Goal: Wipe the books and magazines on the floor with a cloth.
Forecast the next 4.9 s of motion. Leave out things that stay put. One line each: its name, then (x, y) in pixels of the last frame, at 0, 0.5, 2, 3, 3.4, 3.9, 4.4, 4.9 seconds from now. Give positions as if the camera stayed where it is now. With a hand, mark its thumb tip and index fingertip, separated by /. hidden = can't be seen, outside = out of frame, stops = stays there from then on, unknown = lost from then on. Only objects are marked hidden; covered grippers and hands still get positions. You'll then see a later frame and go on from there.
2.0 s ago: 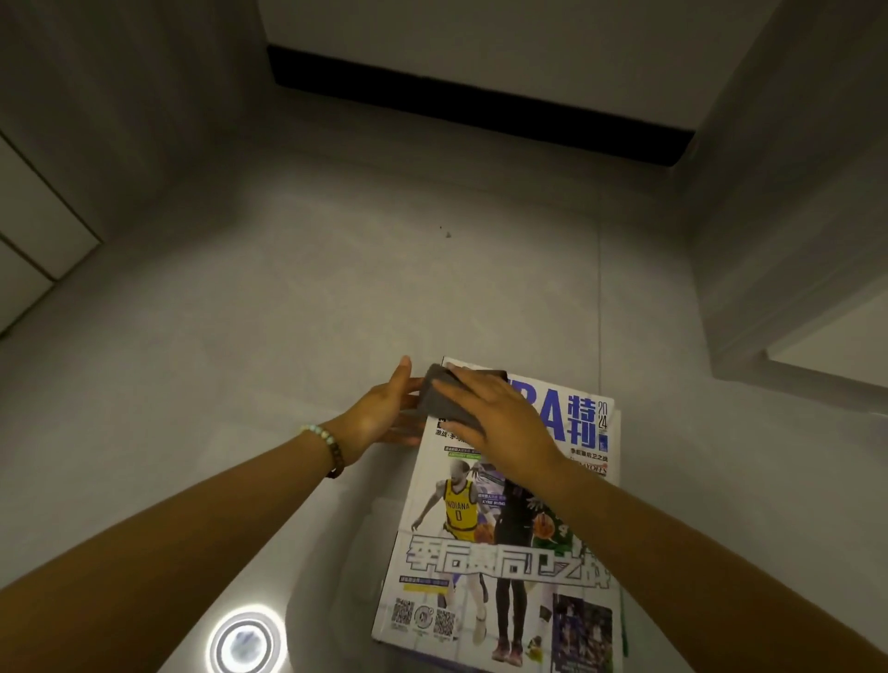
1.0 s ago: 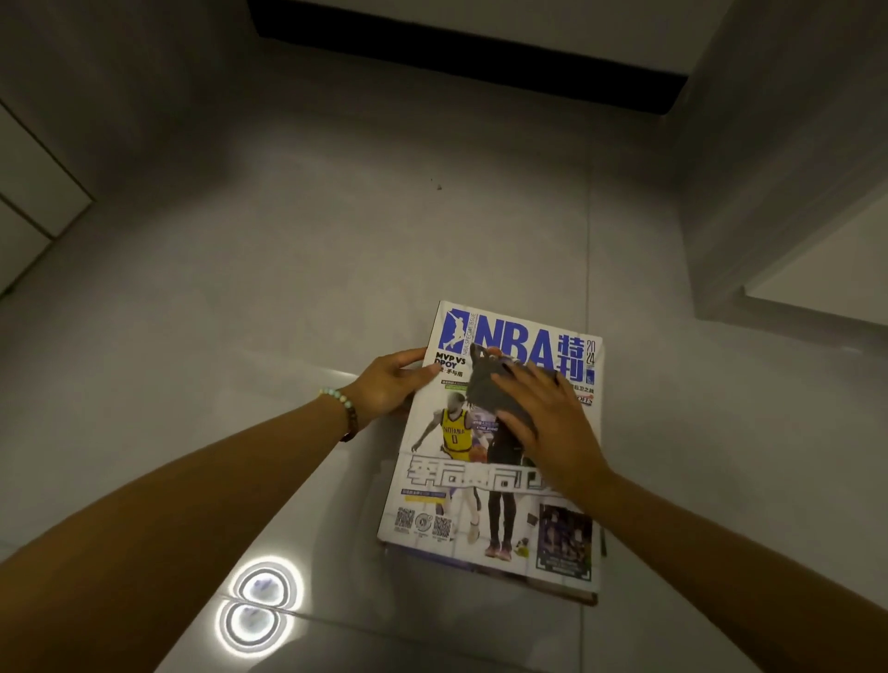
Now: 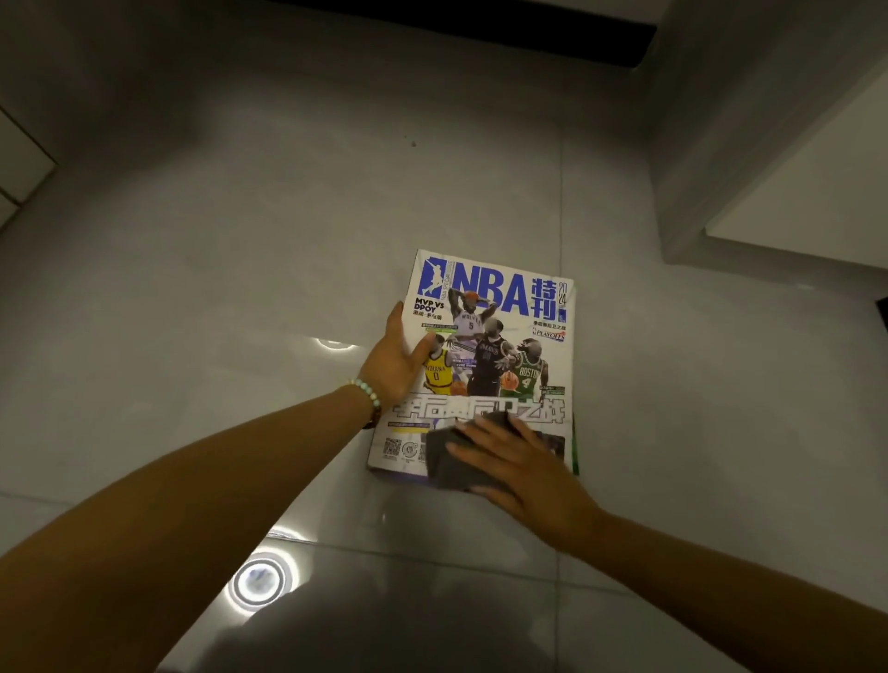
gray cloth: (468, 452) (538, 413) (521, 276) (589, 362) (645, 359) (559, 313) (604, 242) (514, 282)
NBA magazine: (480, 365) (480, 365) (480, 365) (480, 365) (538, 372) (522, 357) (548, 340) (511, 364)
left hand: (436, 332)/(415, 301) (491, 340)/(489, 294) (465, 294)/(456, 260) (498, 357)/(489, 301) (556, 345)/(539, 301) (540, 246)/(549, 272) (510, 222)/(535, 254) (431, 263)/(423, 252)
right hand: (467, 473)/(451, 434) (541, 429)/(536, 390) (520, 288)/(517, 252) (580, 370)/(581, 343) (645, 346)/(620, 345) (557, 308)/(552, 279) (608, 231)/(609, 193) (506, 289)/(520, 251)

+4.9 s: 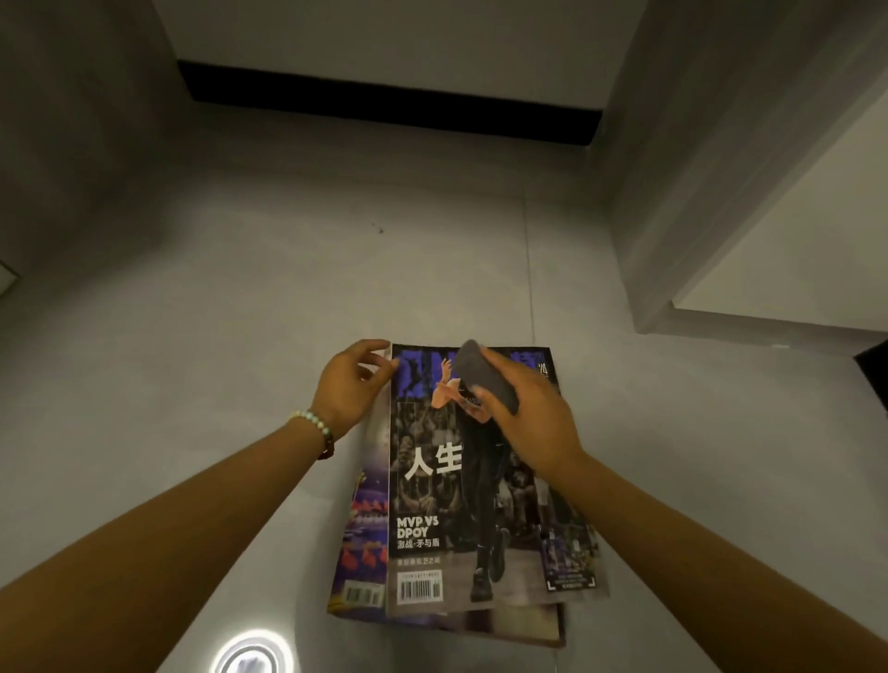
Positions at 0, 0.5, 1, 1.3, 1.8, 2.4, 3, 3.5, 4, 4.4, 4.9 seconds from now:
gray cloth: (483, 377) (402, 394) (420, 361) (489, 377) (462, 429) (425, 560) (548, 498) (547, 459) (534, 372) (544, 376) (565, 440)
left hand: (397, 361)/(389, 347) (372, 360)/(390, 352) (368, 352)/(390, 351) (399, 378)/(392, 351) (410, 401)/(392, 359) (429, 437)/(426, 389) (463, 453)/(459, 403) (498, 426)/(491, 379) (500, 426)/(495, 379) (503, 389)/(486, 352) (514, 408)/(505, 369)
right hand: (474, 387)/(487, 344) (410, 412)/(398, 368) (420, 376)/(419, 338) (486, 395)/(494, 358) (468, 450)/(471, 403) (430, 592)/(416, 529) (550, 526)/(551, 474) (546, 474)/(558, 432) (531, 384)/(541, 349) (537, 387)/(547, 353) (554, 447)/(568, 410)

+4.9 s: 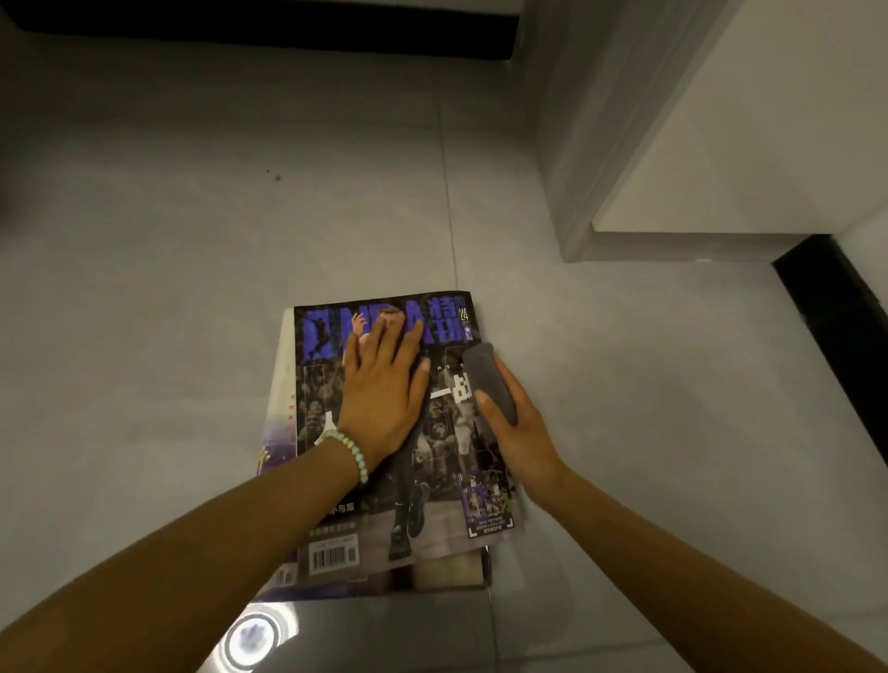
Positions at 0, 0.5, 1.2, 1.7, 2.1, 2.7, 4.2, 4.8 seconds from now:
gray cloth: (487, 384) (513, 491) (491, 433) (481, 367) hidden hidden hidden (388, 322)
NBA magazine: (398, 427) (398, 427) (371, 416) (375, 339) hidden hidden hidden hidden
left hand: (425, 359)/(417, 318) (446, 402)/(437, 357) (462, 317)/(445, 347) (404, 250)/(425, 277) unknown
right hand: (475, 393)/(490, 353) (498, 499)/(505, 454) (476, 431)/(468, 397) (461, 359)/(456, 339) unknown

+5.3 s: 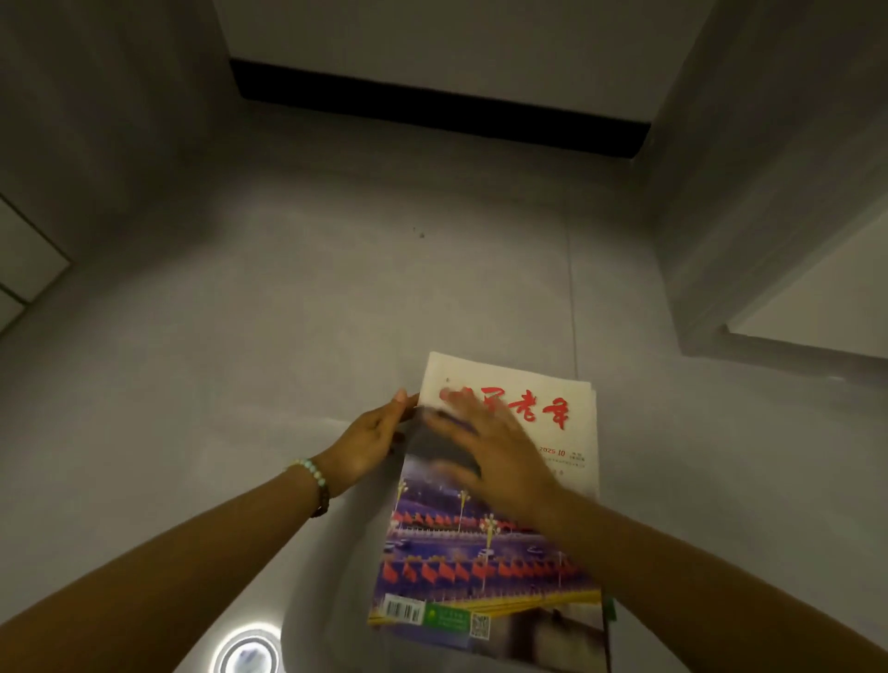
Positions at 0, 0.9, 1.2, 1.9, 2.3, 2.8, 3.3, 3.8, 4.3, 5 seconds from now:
gray cloth: (441, 440) (494, 403) (516, 420) (465, 500) (514, 514) (547, 548) (568, 501) (554, 388) (624, 429) (623, 460)
magazine with red calligraphy and red flags on cover: (495, 486) (495, 486) (495, 486) (495, 486) (495, 486) (495, 486) (495, 486) (495, 486) (495, 486) (542, 506)
left hand: (409, 394)/(434, 391) (424, 411)/(439, 386) (429, 431)/(433, 388) (431, 447)/(432, 397) (438, 448)/(435, 398) (492, 459)/(488, 415) (521, 442)/(505, 388) (523, 440)/(504, 387) (528, 460)/(507, 403) (591, 365)/(592, 402)
right hand: (435, 455)/(428, 401) (478, 418)/(498, 370) (504, 436)/(514, 391) (456, 534)/(454, 475) (506, 543)/(509, 483) (542, 573)/(541, 512) (557, 517)/(563, 458) (546, 400)/(556, 362) (624, 413)/(616, 404) (621, 441)/(605, 426)

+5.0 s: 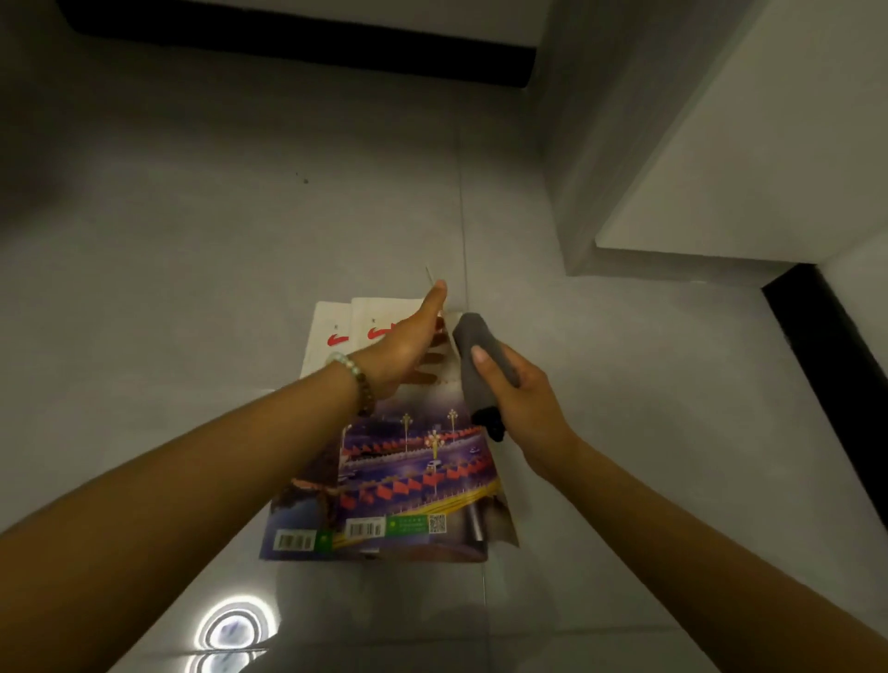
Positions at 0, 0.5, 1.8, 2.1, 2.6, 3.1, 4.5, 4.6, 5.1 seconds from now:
gray cloth: (480, 368) (528, 249) (376, 327) (347, 328) (378, 341) (332, 474) (443, 420) (442, 425) (437, 363)
magazine with red calligraphy and red flags on cover: (419, 423) (434, 398) (400, 426) stops
left hand: (447, 284)/(463, 323) (415, 261)/(437, 282) (333, 387)/(317, 322) (323, 412)/(305, 322) (327, 382)/(317, 327) (329, 359)/(324, 324) (392, 373)/(387, 338) (396, 359)/(389, 328) (405, 348)/(396, 315)
right hand: (475, 351)/(464, 340) (530, 234)/(528, 211) (373, 340)/(371, 303) (343, 339)/(333, 303) (375, 370)/(369, 330) (325, 515)/(300, 467) (438, 438)/(443, 394) (437, 447)/(441, 400) (431, 385)/(431, 344)

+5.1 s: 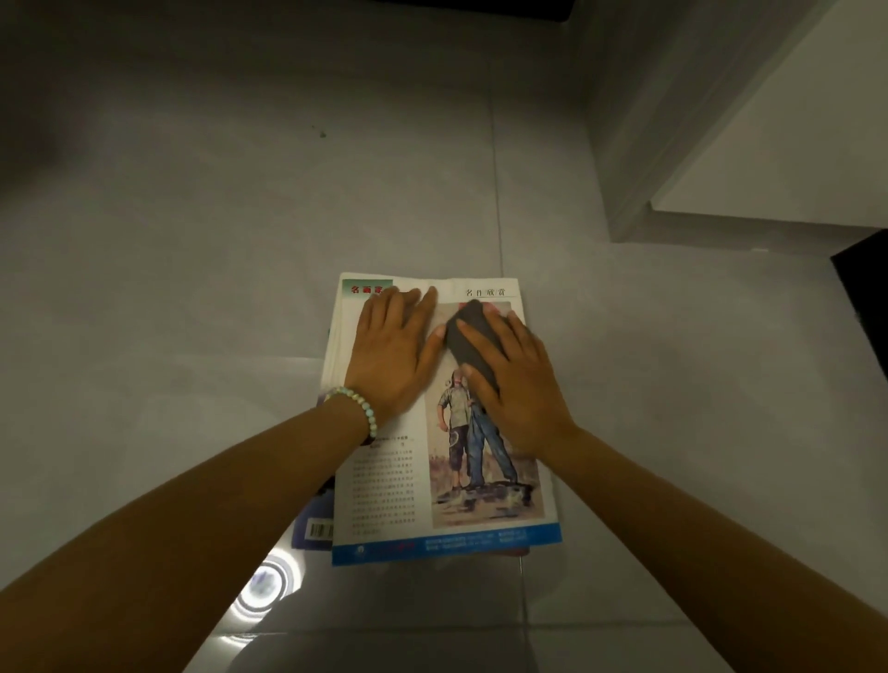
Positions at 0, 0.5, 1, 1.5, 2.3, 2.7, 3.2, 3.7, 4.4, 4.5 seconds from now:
gray cloth: (473, 341) (505, 354) (532, 408) (543, 479) (520, 398) (482, 379) hidden hidden hidden hidden
magazine with red calligraphy and red flags on cover: (437, 411) (437, 411) (437, 411) (437, 411) (417, 420) (402, 407) hidden hidden hidden hidden
left hand: (440, 325)/(428, 287) (469, 329)/(456, 280) (478, 378)/(479, 333) (496, 423)/(490, 372) (494, 316)/(519, 346) (440, 300)/(449, 322) unknown
right hand: (467, 365)/(466, 320) (492, 366)/(512, 320) (518, 411)/(538, 369) (529, 474)/(547, 437) (518, 390)/(501, 370) (471, 373)/(464, 361) unknown

